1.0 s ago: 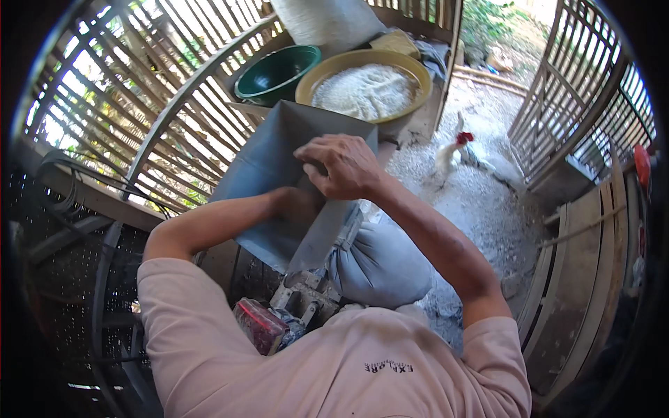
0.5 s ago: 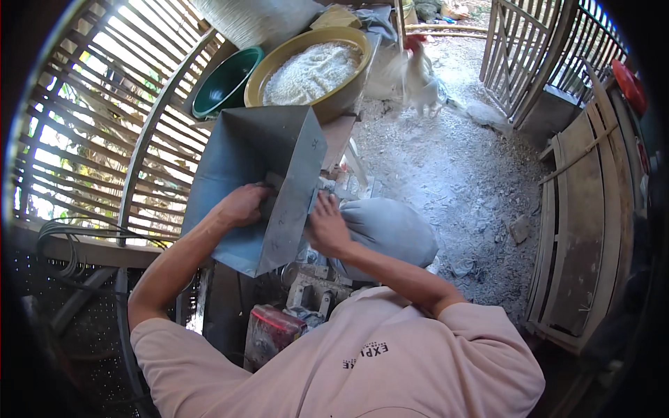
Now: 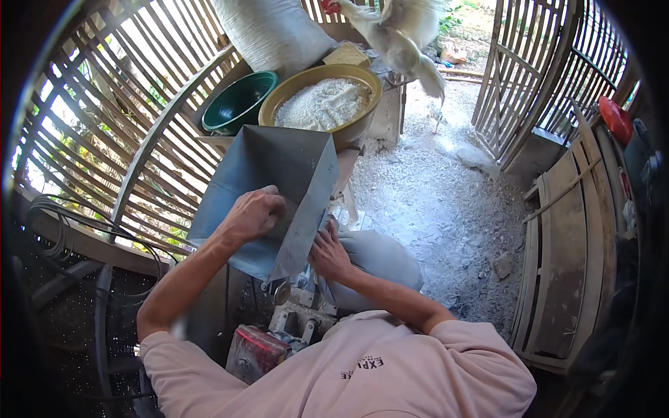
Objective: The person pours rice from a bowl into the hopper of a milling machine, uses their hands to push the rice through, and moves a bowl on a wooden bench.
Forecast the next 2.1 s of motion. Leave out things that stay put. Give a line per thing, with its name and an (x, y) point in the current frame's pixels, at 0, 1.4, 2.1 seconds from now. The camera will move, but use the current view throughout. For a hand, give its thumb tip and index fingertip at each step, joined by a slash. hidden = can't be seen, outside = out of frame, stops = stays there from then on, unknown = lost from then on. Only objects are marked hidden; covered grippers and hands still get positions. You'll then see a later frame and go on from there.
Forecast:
left hand: (270, 217)/(279, 209) (239, 262)/(236, 266) (251, 237)/(255, 245)
right hand: (308, 255)/(308, 238) (428, 337)/(434, 332) (225, 113)/(225, 107)

